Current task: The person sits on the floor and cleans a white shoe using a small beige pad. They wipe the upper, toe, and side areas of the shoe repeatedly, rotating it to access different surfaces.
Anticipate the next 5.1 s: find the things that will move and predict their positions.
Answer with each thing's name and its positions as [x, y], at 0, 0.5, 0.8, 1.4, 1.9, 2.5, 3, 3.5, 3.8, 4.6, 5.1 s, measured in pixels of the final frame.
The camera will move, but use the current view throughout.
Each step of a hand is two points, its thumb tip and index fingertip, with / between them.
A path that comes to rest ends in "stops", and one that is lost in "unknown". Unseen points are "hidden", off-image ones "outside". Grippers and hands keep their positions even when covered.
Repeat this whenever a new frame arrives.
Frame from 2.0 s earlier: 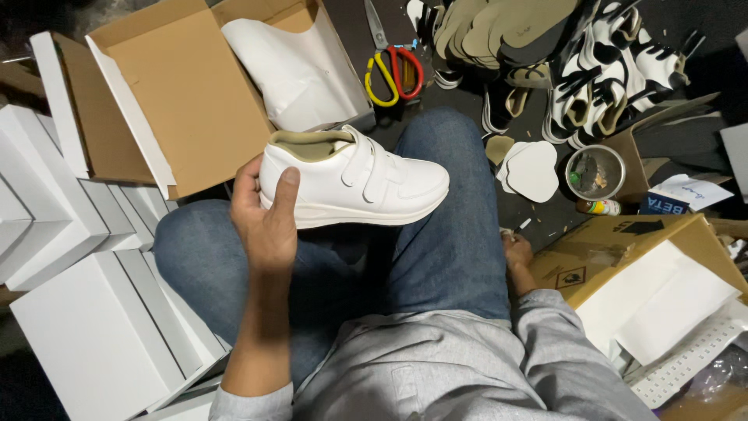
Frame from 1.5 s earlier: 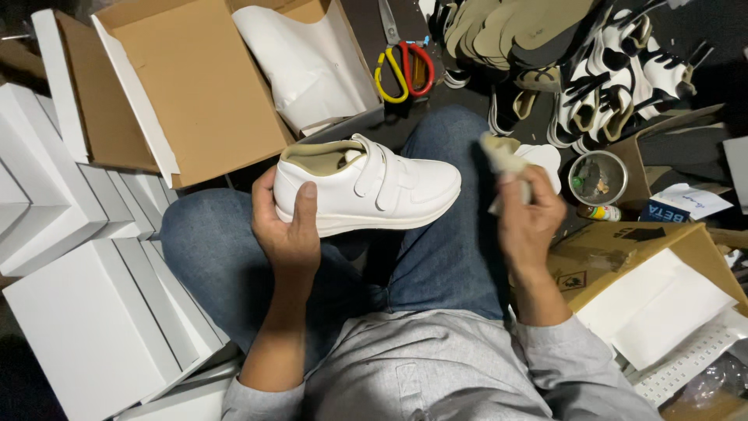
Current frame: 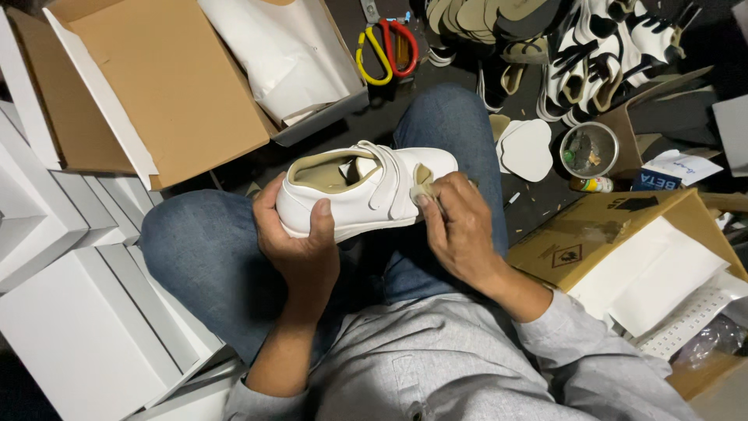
white velcro-strap shoe: [366, 189] [347, 210] [345, 214] [354, 217] [346, 227] [365, 220] [359, 226] [352, 222] [350, 217] [380, 210] [386, 203]
small beige cleaning pad: [422, 185] [426, 172] [420, 178] [383, 189] [385, 176] [499, 161] [523, 193] [493, 210] [535, 185] [539, 162] [505, 203]
clear plastic bottle: hidden hidden hidden hidden hidden hidden [481, 234] [486, 221] [500, 201] [511, 183] hidden
left hand: [327, 208]/[285, 187] [330, 254]/[279, 235] [369, 262]/[336, 240] [380, 250]/[359, 239] [387, 266]/[372, 256] [371, 281]/[344, 260] [381, 273]/[364, 239] [368, 231]/[354, 284] [347, 214]/[356, 249] [372, 227]/[375, 241] [377, 236]/[383, 244]
right hand: [423, 199]/[427, 209] [425, 197]/[424, 196] [422, 203]/[415, 196] [393, 208]/[388, 207] [389, 198]/[381, 200] [505, 171]/[508, 170] [528, 198]/[528, 199] [489, 210]/[500, 215] [533, 184]/[540, 185] [539, 163]/[541, 166] [510, 200]/[516, 203]

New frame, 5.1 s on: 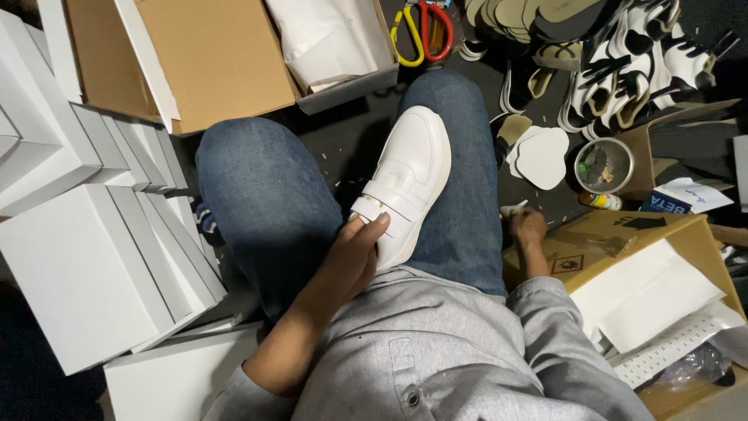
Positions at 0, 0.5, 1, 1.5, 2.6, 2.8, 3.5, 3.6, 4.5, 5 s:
white velcro-strap shoe: [402, 185] [414, 192] [418, 195] [419, 193] [424, 190] [426, 191] [421, 193] stops
small beige cleaning pad: [512, 210] [433, 177] [440, 174] [442, 178] [445, 181] [445, 140] [439, 175] [445, 179] [472, 178] [445, 181]
left hand: [388, 216]/[392, 225] [416, 216]/[417, 243] [417, 226]/[413, 252] [419, 227]/[419, 246] [419, 221]/[427, 234] [413, 221]/[422, 237] [412, 227]/[419, 240] [413, 225]/[416, 242] [419, 216]/[419, 234] [419, 218]/[419, 235]
right hand: [517, 208]/[523, 213] [444, 205]/[434, 197] [447, 193]/[443, 192] [455, 193]/[449, 193] [460, 188]/[451, 190] [467, 149]/[453, 149] [458, 197]/[444, 187] [458, 206]/[445, 195] [490, 192]/[481, 185] [455, 197]/[446, 196]

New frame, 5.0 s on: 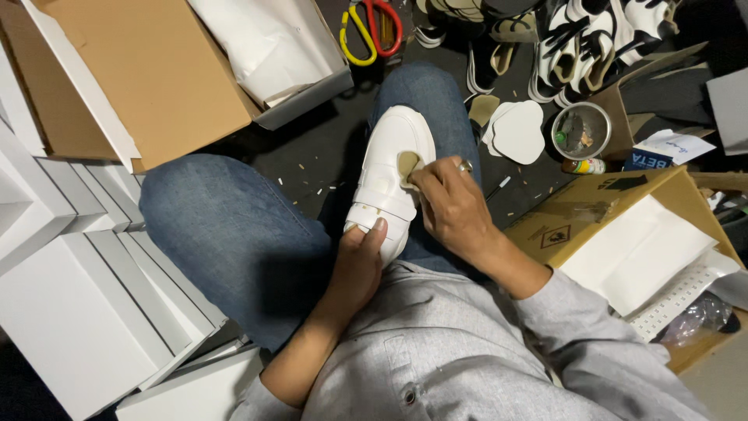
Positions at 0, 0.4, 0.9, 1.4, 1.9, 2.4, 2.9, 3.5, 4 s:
white velcro-strap shoe: [388, 185] [390, 179] [388, 185] [388, 180] [387, 172] [381, 167] [382, 170] [383, 174] [390, 174]
small beige cleaning pad: [409, 167] [409, 154] [410, 158] [411, 164] [438, 144] [420, 164] [420, 166] [421, 176] [417, 192]
left hand: [390, 209]/[394, 225] [389, 207]/[392, 226] [394, 207]/[397, 227] [392, 208]/[393, 230] [373, 186]/[355, 212] [374, 185]/[354, 213] [377, 190]/[355, 219] [380, 198]/[361, 231] [384, 200]/[368, 229]
right hand: [422, 182]/[412, 182] [422, 174]/[416, 178] [424, 172]/[417, 177] [429, 180]/[426, 183] [443, 162]/[436, 145] [424, 181]/[419, 181] [427, 182]/[419, 177] [434, 184]/[426, 178] [427, 201]/[419, 196]

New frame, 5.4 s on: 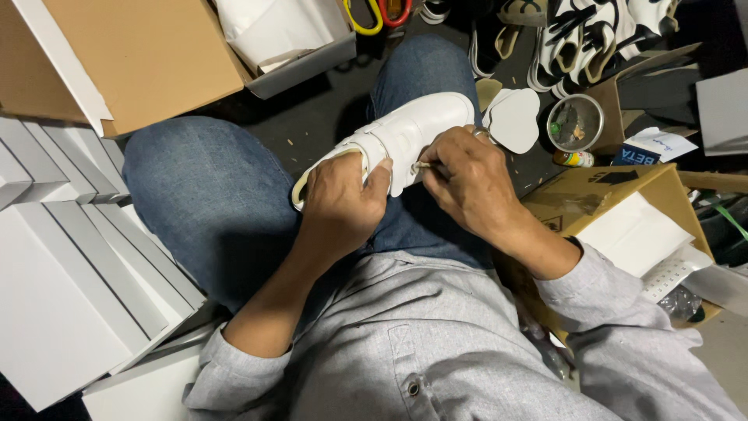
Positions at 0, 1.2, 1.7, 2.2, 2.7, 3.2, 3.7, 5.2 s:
small beige cleaning pad: [420, 166] [416, 157] [436, 150] [416, 158] [440, 140] [415, 167] [438, 152] [416, 163]
left hand: [386, 170]/[364, 190] [385, 155]/[362, 186] [376, 155]/[356, 184] [382, 154]/[363, 185] [374, 156]/[355, 187] [383, 157]/[363, 187] [382, 163]/[365, 191] [389, 166]/[372, 193]
right hand: [425, 174]/[424, 169] [419, 163]/[420, 164] [437, 164]/[441, 162] [420, 163]/[421, 163] [442, 151]/[442, 150] [421, 172]/[418, 175] [446, 159]/[442, 157] [426, 182]/[421, 182]

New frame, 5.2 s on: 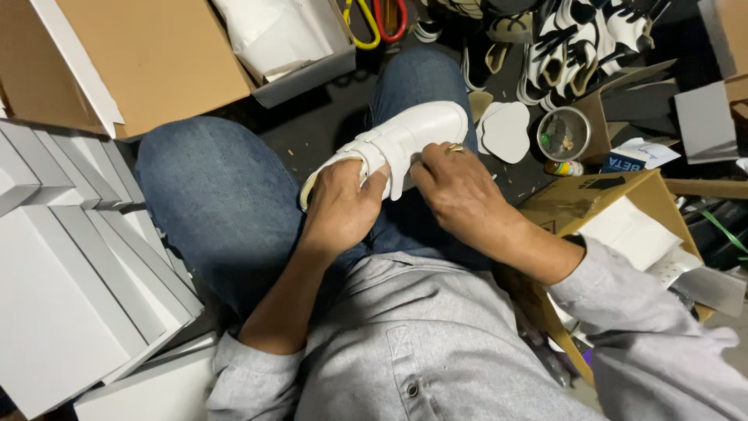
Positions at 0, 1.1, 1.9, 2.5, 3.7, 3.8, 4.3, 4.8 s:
white velcro-strap shoe: [392, 149] [393, 149] [396, 153] [395, 153] [414, 157] [415, 157] stops
small beige cleaning pad: [416, 159] hidden [426, 189] [419, 182] [470, 179] [471, 179] [450, 184] [446, 186]
left hand: [390, 160]/[374, 187] [390, 163]/[373, 194] [391, 182]/[369, 210] [391, 181]/[369, 210] [403, 172]/[394, 205] [404, 174]/[399, 206] [403, 181]/[397, 204] [410, 183]/[405, 201]
right hand: [425, 177]/[421, 178] [451, 167]/[445, 168] [424, 176]/[418, 171] [425, 182]/[417, 178] [475, 180]/[481, 180] [472, 183]/[476, 181] [461, 172]/[470, 164] [422, 208]/[457, 175]

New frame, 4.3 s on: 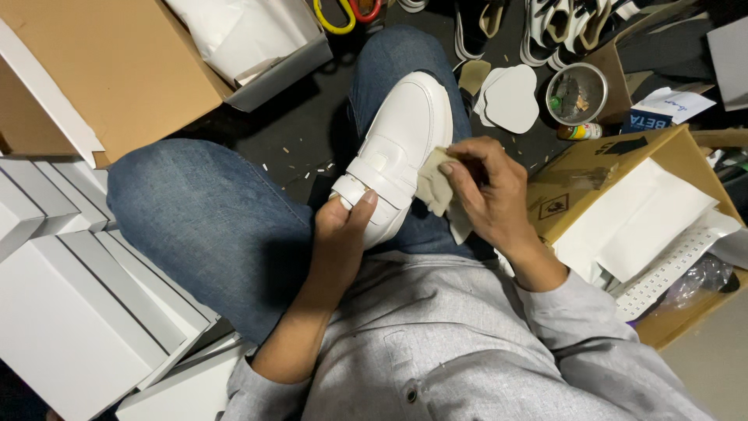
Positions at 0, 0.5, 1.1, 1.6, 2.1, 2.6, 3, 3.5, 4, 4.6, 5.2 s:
small beige cleaning pad: [436, 181] [432, 184] [428, 164] [435, 165] [432, 167] [430, 171] [435, 179] [435, 177] [433, 152] [454, 174] [445, 171]
left hand: [383, 186]/[381, 209] [390, 187]/[389, 204] [408, 185]/[398, 203] [411, 194]/[407, 210] [415, 198]/[409, 208] [416, 195]/[405, 205] [413, 201]/[406, 211] [411, 196]/[404, 212] [411, 196]/[412, 206] [412, 194]/[412, 204] [407, 195]/[404, 213]
right hand: [447, 167]/[455, 157] [410, 209]/[442, 170] [437, 178]/[432, 169] [440, 163]/[436, 162] [439, 176]/[430, 173] [435, 174]/[428, 174] [442, 170]/[434, 167] [437, 168]/[430, 164] [448, 162]/[439, 162] [455, 150]/[449, 145] [442, 161]/[436, 157]

